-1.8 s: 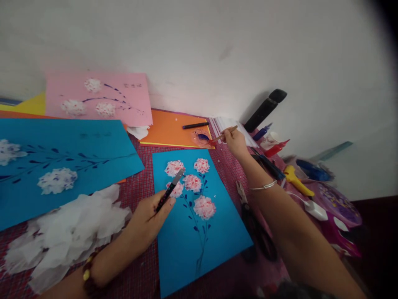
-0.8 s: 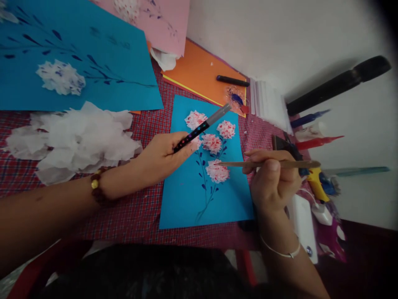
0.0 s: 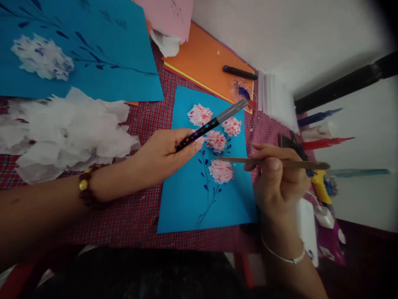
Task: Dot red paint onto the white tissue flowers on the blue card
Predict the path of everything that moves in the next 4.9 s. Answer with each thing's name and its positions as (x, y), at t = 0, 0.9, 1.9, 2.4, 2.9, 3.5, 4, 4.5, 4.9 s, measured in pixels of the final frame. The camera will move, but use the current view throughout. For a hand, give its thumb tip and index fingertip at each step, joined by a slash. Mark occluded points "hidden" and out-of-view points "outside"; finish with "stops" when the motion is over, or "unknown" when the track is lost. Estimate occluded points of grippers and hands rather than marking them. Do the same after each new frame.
black dotted marker with grey cap: (211, 125) (213, 126) (214, 127) (214, 127) (214, 128) (215, 128) (211, 130) (203, 129) (198, 128)
flat wooden paint stick: (274, 163) (261, 168) (270, 169) (269, 160) (264, 165) (274, 165) (290, 173) (274, 174) (293, 173)
right hand: (264, 159)/(247, 159) (255, 166)/(239, 165) (264, 166)/(247, 170) (265, 164)/(265, 157) (255, 163)/(255, 167) (263, 162)/(259, 161) (280, 169)/(260, 177) (272, 174)/(255, 187) (289, 174)/(261, 180)

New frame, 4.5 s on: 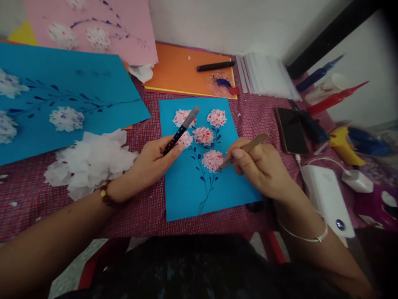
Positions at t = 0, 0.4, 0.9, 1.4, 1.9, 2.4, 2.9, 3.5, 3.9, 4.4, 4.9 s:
black dotted marker with grey cap: (181, 130) (178, 131) (176, 131) (156, 122) (160, 124) (157, 125) (157, 123) (158, 124) (160, 127) (163, 126) (164, 127)
flat wooden paint stick: (244, 150) (257, 144) (259, 144) (264, 137) (228, 147) (286, 122) (264, 131) (254, 136) (252, 137) (250, 133) (243, 135)
left hand: (184, 148)/(172, 158) (183, 148)/(173, 157) (183, 147)/(173, 156) (172, 138)/(167, 152) (174, 138)/(168, 152) (170, 141)/(166, 153) (171, 140)/(168, 153) (172, 140)/(169, 154) stops
right hand: (237, 151)/(235, 166) (247, 147)/(238, 159) (250, 145)/(244, 158) (251, 138)/(237, 143) (227, 153)/(214, 144) (282, 114)/(267, 124) (264, 123)/(252, 136) (256, 127)/(246, 141) (256, 128)/(246, 142) (248, 130)/(238, 146) (239, 135)/(229, 144)

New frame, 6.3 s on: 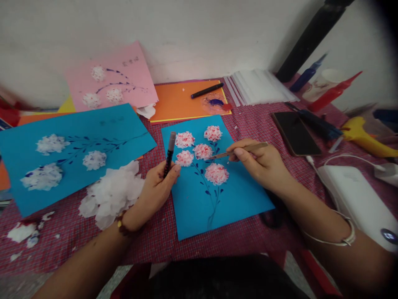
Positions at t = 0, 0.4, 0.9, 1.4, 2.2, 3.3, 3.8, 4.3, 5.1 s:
black dotted marker with grey cap: (170, 154) (170, 154) (170, 154) (172, 154) (170, 154) (182, 163) (162, 164) (169, 170) (163, 161)
flat wooden paint stick: (239, 151) (240, 150) (238, 151) (236, 152) (243, 147) (257, 142) (257, 132) (295, 106) (249, 91)
left hand: (179, 166)/(174, 176) (179, 167)/(174, 177) (179, 166)/(174, 177) (180, 166)/(175, 177) (179, 166)/(174, 177) (188, 173)/(179, 182) (174, 172)/(163, 184) (178, 175)/(175, 190) (172, 167)/(165, 179)
right hand: (234, 150)/(228, 161) (236, 150)/(231, 163) (234, 151)/(226, 159) (232, 151)/(227, 162) (239, 146)/(232, 156) (257, 136)/(249, 140) (259, 133)/(245, 132) (300, 97)/(282, 103) (246, 87)/(244, 89)

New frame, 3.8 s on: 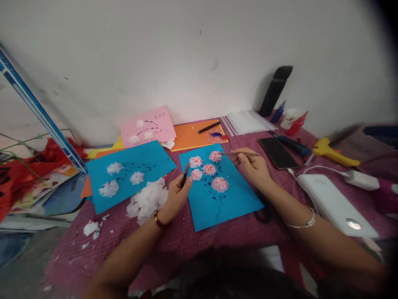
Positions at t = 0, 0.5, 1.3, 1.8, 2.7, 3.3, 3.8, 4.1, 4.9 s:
black dotted marker with grey cap: (185, 175) (188, 180) (183, 175) (183, 173) (174, 166) stops
flat wooden paint stick: (239, 154) (258, 138) (238, 127) (241, 127) (205, 156) (206, 154) (206, 155) (207, 155) (209, 159)
left hand: (192, 179)/(185, 189) (194, 183)/(192, 194) (190, 178)/(185, 188) (189, 177)/(185, 186) (180, 171)/(182, 180) stops
right hand: (240, 154)/(233, 154) (258, 134)/(252, 137) (235, 125)/(235, 126) (238, 123)/(237, 122) (204, 153)/(204, 156) (206, 153)/(206, 156) (205, 152)/(205, 155) (207, 152)/(206, 155) (209, 155)/(208, 158)

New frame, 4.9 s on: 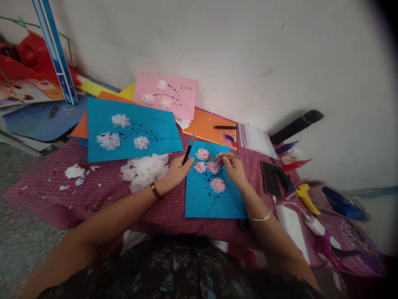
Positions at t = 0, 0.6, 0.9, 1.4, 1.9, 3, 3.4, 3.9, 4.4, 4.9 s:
black dotted marker with grey cap: (188, 150) (188, 149) (188, 152) (190, 152) (193, 153) (195, 152) stops
flat wooden paint stick: (221, 159) (232, 158) (240, 166) (240, 166) (244, 170) (224, 174) (230, 173) (225, 173) (229, 171) (225, 172)
left hand: (194, 158)/(189, 167) (193, 158)/(189, 167) (194, 159)/(190, 169) (196, 161)/(192, 171) (198, 164)/(193, 173) stops
right hand: (224, 156)/(219, 157) (235, 158)/(230, 159) (247, 161)/(241, 164) (245, 161)/(241, 166) (247, 164)/(240, 166) (224, 176)/(221, 173) (231, 172)/(227, 172) (226, 173)/(220, 176) (231, 171)/(223, 176) (227, 173)/(222, 170)

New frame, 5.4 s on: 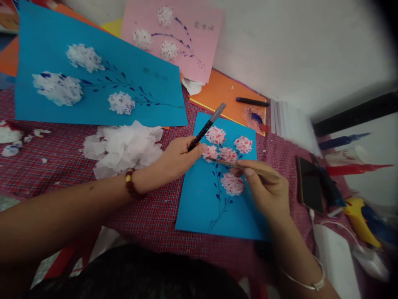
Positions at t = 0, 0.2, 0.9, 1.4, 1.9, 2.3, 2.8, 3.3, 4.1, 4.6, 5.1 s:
flat wooden paint stick: (244, 168) (243, 170) (235, 169) (264, 166) (255, 166) (255, 172) (236, 169) (241, 167) (244, 166) (262, 165) hidden
right hand: (244, 171)/(238, 164) (243, 174)/(238, 165) (233, 173)/(227, 166) (261, 164)/(254, 162) (254, 164)/(248, 163) (252, 173)/(248, 167) (234, 174)/(229, 166) (237, 170)/(233, 164) (246, 170)/(241, 164) (276, 159)/(263, 161) unknown

